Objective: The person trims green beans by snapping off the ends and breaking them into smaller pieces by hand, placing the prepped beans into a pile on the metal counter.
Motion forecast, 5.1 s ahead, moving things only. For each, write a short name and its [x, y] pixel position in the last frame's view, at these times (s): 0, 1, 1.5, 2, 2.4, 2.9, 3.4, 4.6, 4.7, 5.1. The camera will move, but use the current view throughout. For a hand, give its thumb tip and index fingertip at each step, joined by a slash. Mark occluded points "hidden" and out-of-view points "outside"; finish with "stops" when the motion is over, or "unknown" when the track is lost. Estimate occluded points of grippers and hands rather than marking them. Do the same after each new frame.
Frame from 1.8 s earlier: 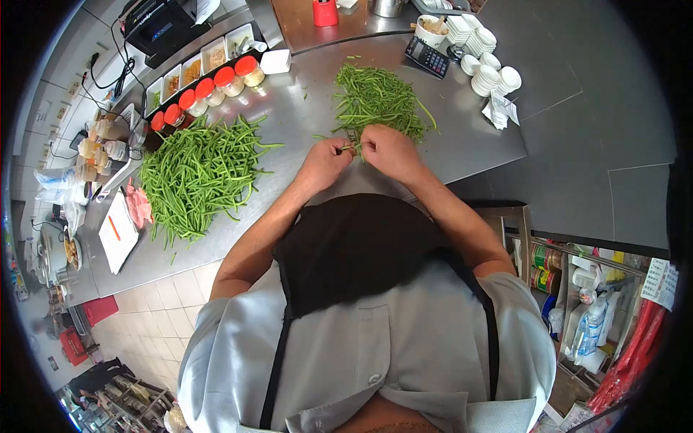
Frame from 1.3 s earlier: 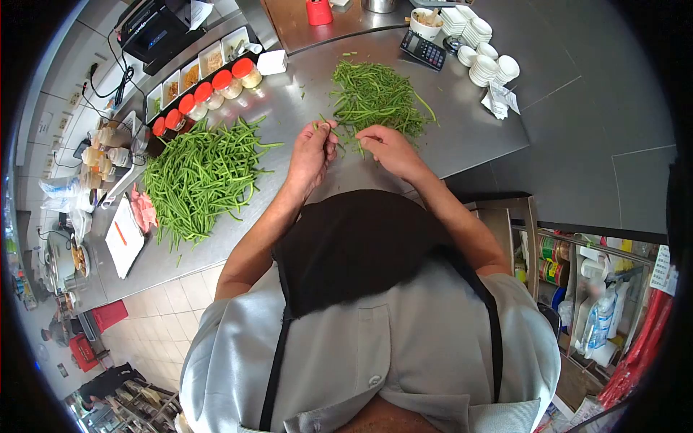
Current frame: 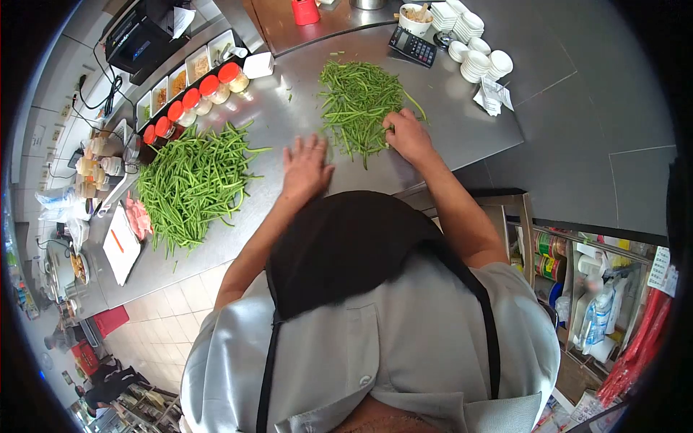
small handful of green beans: hidden [355, 131] [348, 133] [328, 133] [330, 141] [335, 160] [319, 146] [323, 138] [325, 144] [319, 148]
left hand: [329, 167]/[321, 141] [351, 132]/[359, 125] [344, 139]/[343, 132] [329, 125]/[336, 126] [330, 133]/[338, 133] [329, 150]/[337, 153] [330, 144]/[329, 139] [324, 128]/[334, 130] [324, 129]/[333, 132] [316, 138]/[322, 136]
right hand: [390, 133]/[387, 126] [364, 138]/[363, 134] [358, 134]/[359, 126] [362, 135]/[359, 132] [358, 150]/[357, 148] [364, 139]/[363, 145] [367, 124]/[365, 122] [353, 129]/[349, 133] [365, 112]/[362, 113] [355, 153]/[351, 148]

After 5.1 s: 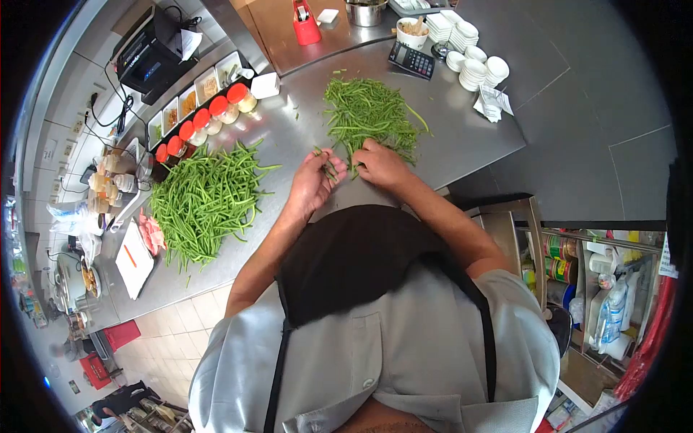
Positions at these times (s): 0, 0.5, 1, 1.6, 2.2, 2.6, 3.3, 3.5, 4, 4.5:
small heap of green beans and trimmings: [368, 114] [368, 114] [368, 114] [368, 114] [368, 114] [366, 110] [366, 97] [365, 100] [362, 100] [364, 115]
small handful of green beans: [327, 163] [345, 153] [349, 159] [339, 160] [231, 162] hidden hidden hidden hidden hidden
left hand: [323, 154]/[329, 151] [348, 155]/[349, 149] [355, 164]/[352, 160] [338, 153]/[343, 155] [239, 165]/[230, 152] [351, 185]/[333, 138] [351, 110]/[352, 102] [351, 119]/[346, 102] [360, 119]/[364, 101] [335, 140]/[332, 121]
right hand: [362, 167]/[358, 163] [359, 153]/[362, 147] [366, 143]/[365, 148] [359, 165]/[358, 164] [395, 153]/[400, 136] [373, 171]/[376, 126] [371, 111]/[369, 101] [381, 110]/[379, 97] [366, 118]/[364, 99] [403, 101]/[397, 95]

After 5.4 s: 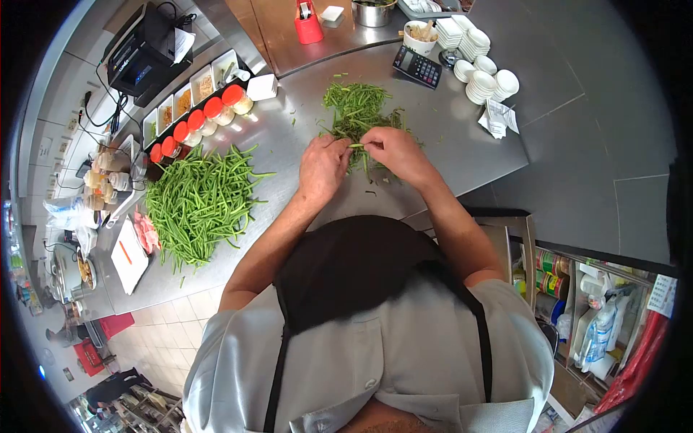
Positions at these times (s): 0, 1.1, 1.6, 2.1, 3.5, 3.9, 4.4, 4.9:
small handful of green beans: [355, 146] [348, 194] [329, 197] [359, 168] [346, 155] [340, 177] [346, 185] [368, 159]
left hand: [347, 152]/[347, 142] [346, 189]/[353, 194] [336, 189]/[340, 188] [363, 168]/[365, 159] [336, 145]/[346, 148] [333, 157]/[344, 163] [359, 182]/[362, 192] [377, 163]/[378, 156]
right hand: [368, 147]/[366, 144] [376, 185]/[373, 189] [395, 166]/[398, 163] [389, 161]/[391, 160] [367, 160]/[369, 161] [356, 184]/[359, 186] [413, 119]/[408, 118] [418, 145]/[419, 143]

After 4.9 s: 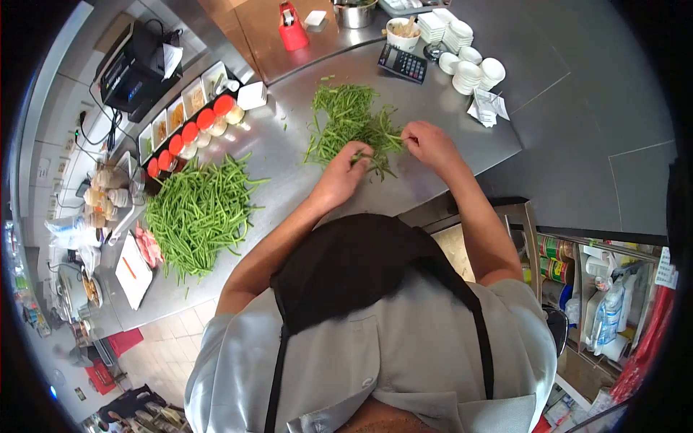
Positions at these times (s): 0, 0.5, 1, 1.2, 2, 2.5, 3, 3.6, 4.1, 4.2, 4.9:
small handful of green beans: [358, 157] [363, 186] [326, 171] [327, 172] [219, 192] hidden hidden hidden hidden hidden hidden
green bean: hidden hidden hidden hidden [313, 135] [312, 150] [331, 160] [318, 168] [253, 178] hidden hidden
left hand: [367, 160]/[369, 153] [364, 187]/[363, 184] [317, 164]/[322, 165] [321, 167]/[325, 168] [228, 188]/[219, 176] [316, 159]/[312, 147] [329, 156]/[336, 160] [313, 167]/[324, 166] [252, 181]/[246, 169] [228, 185]/[209, 180] [356, 173]/[324, 136]
right hand: [408, 139]/[408, 137] [379, 182]/[382, 178] [352, 179]/[351, 179] [351, 180]/[351, 179] [313, 144]/[318, 138] [320, 148]/[318, 143] [346, 132]/[346, 133] [342, 174]/[340, 172] [343, 215]/[348, 214] [346, 206]/[348, 206] [380, 169]/[385, 162]

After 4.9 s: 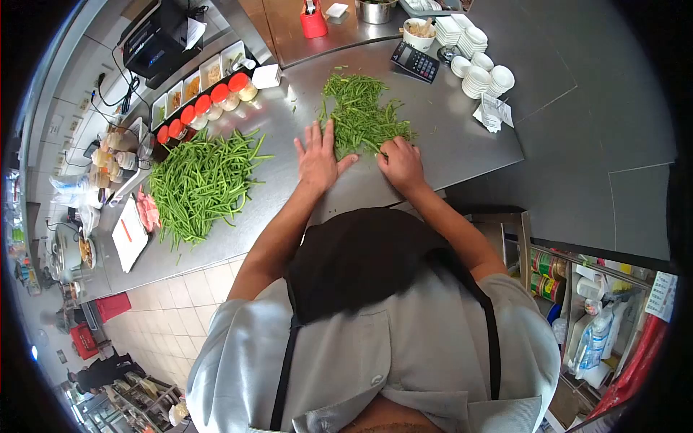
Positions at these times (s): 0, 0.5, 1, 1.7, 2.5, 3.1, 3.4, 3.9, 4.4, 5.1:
small handful of green beans: [376, 150] [379, 138] [363, 140] [329, 145] [321, 143] [324, 147] [321, 149] [327, 152] [330, 186] [326, 135]
left hand: [356, 159]/[330, 120] [369, 147]/[372, 135] [358, 144]/[356, 137] [330, 143]/[336, 145] [335, 144]/[329, 140] [336, 144]/[337, 148] [320, 143]/[324, 145] [323, 145]/[326, 145] [329, 176]/[336, 185] [330, 132]/[324, 126]
right hand: [380, 158]/[385, 152] [387, 139]/[393, 137] [372, 138]/[372, 139] [359, 137]/[357, 139] [340, 129]/[340, 123] [357, 134]/[353, 131] [349, 151]/[345, 149] [356, 155]/[353, 153] [346, 109]/[341, 108] [335, 130]/[336, 127]

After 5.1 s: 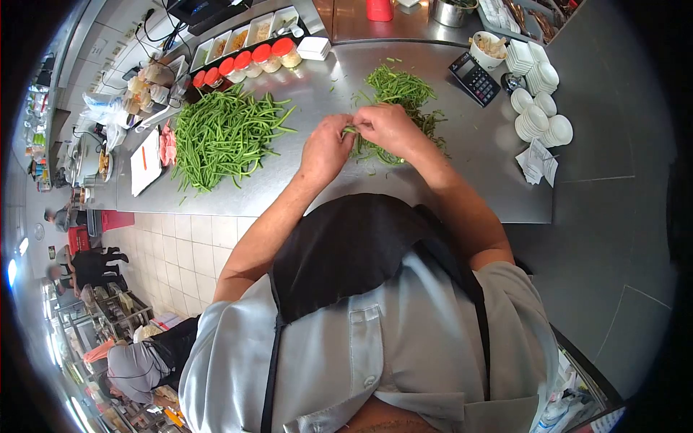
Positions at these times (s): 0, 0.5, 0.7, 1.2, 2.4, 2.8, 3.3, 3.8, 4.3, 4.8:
small handful of green beans: [349, 130] [342, 136] [342, 138] [304, 124] hidden hidden hidden hidden hidden hidden
green bean: hidden hidden hidden hidden hidden hidden [347, 153] [353, 151] [349, 143] [367, 129]
left hand: [353, 128]/[349, 120] [349, 137]/[345, 138] [347, 138]/[350, 143] [305, 119]/[310, 118] [350, 133]/[351, 135] [272, 127]/[263, 124] [340, 161]/[337, 151] [353, 156]/[349, 149] [349, 146]/[346, 141] [368, 132]/[370, 132]
right hand: [360, 127]/[362, 125] [363, 132]/[363, 129] [363, 127]/[359, 133] [370, 145]/[370, 144] [384, 123]/[383, 123] [382, 103]/[383, 101] [381, 114]/[382, 111] [387, 129]/[386, 127] [388, 128]/[387, 124] [377, 129]/[378, 123]

